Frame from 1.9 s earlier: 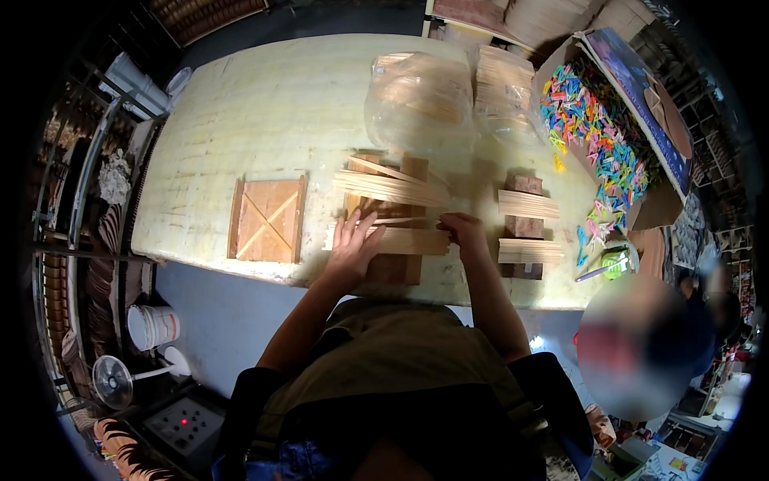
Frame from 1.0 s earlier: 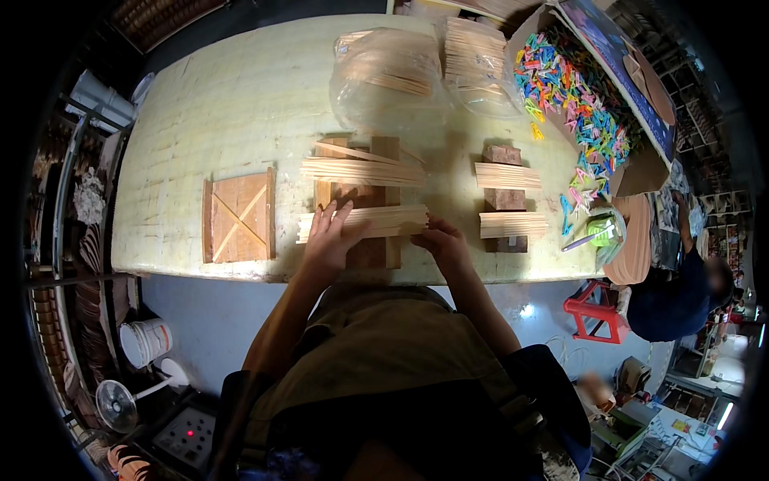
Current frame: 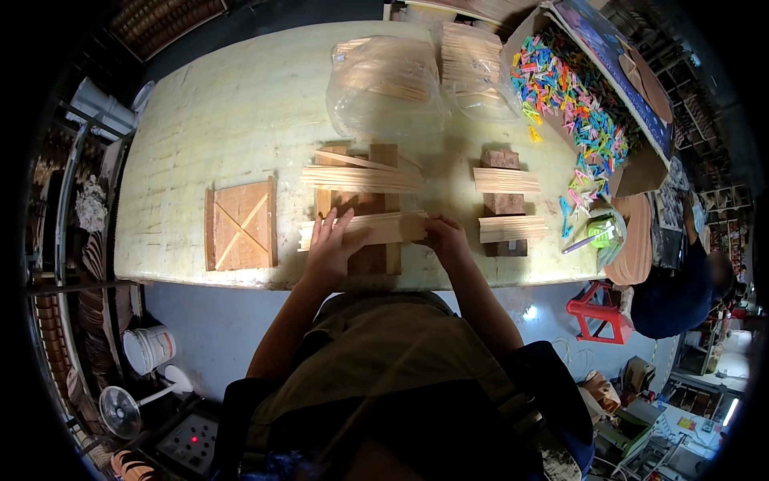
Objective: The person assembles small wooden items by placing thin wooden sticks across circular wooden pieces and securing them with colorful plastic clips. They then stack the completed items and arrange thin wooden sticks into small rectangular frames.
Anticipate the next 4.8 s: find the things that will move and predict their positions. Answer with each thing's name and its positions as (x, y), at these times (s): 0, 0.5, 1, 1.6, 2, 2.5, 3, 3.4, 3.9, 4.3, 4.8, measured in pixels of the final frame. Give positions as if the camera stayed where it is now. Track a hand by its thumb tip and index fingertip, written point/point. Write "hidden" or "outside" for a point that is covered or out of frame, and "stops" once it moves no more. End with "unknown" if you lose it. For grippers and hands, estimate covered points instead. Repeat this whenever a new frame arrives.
left hand: (348, 249)/(370, 232) (350, 246)/(364, 224) (349, 244)/(355, 219) (307, 211)/(297, 189) (346, 199)/(350, 191) (347, 199)/(348, 195) (346, 196)/(350, 194) (346, 198)/(348, 197) (346, 201)/(346, 200) (346, 200)/(347, 199) (345, 201)/(350, 195)
right hand: (428, 221)/(424, 220) (427, 213)/(420, 215) (422, 183)/(415, 190) (434, 192)/(424, 186) (413, 189)/(411, 195) (414, 183)/(410, 185) (409, 186)/(407, 192) (409, 184)/(409, 194) (410, 182)/(410, 193) (413, 187)/(408, 190) (416, 183)/(409, 186)

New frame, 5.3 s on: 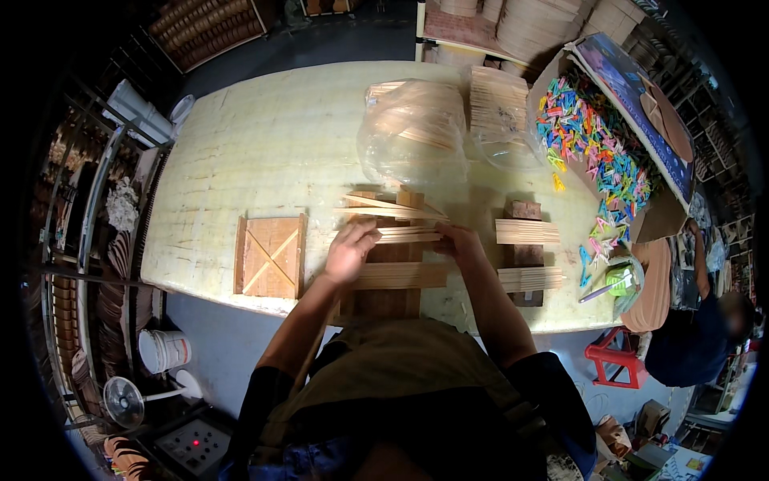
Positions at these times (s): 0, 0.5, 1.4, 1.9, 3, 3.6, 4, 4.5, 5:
thin wooden stick: hidden hidden hidden hidden hidden hidden hidden (405, 215) (389, 211)
right hand: (440, 225)/(437, 229) (442, 215)/(437, 224) (442, 219)/(437, 221) (442, 213)/(436, 218) (442, 216)/(444, 216) (428, 153)/(430, 140) (430, 156)/(432, 151) (447, 209)/(447, 209) (431, 213)/(433, 215)

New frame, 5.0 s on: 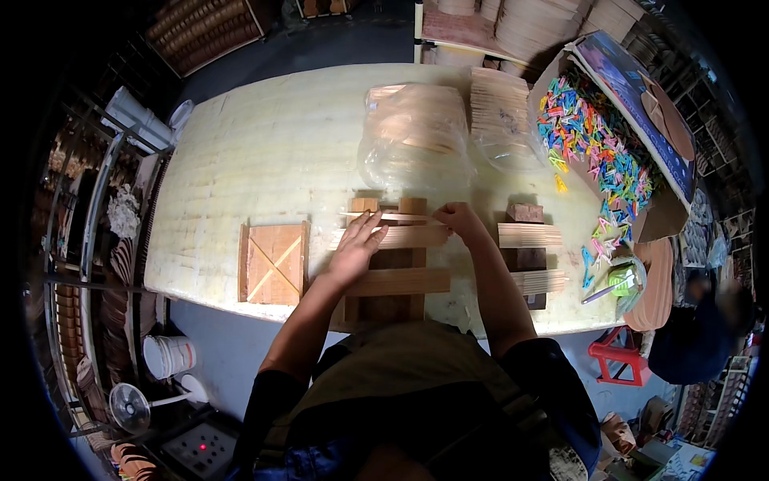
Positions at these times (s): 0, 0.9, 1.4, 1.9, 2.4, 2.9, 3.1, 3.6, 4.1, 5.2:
left hand: (374, 245)/(385, 227) (365, 250)/(391, 226) (368, 248)/(391, 226) (368, 248)/(391, 227) (373, 248)/(382, 221) (314, 210)/(327, 203) (326, 208)/(341, 202) (313, 260)/(331, 242) (309, 325)/(313, 321) (477, 408)/(474, 414)
right hand: (434, 217)/(435, 218) (450, 240)/(443, 233) (450, 235)/(444, 227) (449, 226)/(443, 222) (422, 246)/(418, 222) (455, 210)/(452, 192) (463, 201)/(451, 191) (475, 254)/(462, 236) (464, 281)/(461, 266) (506, 313)/(507, 312)

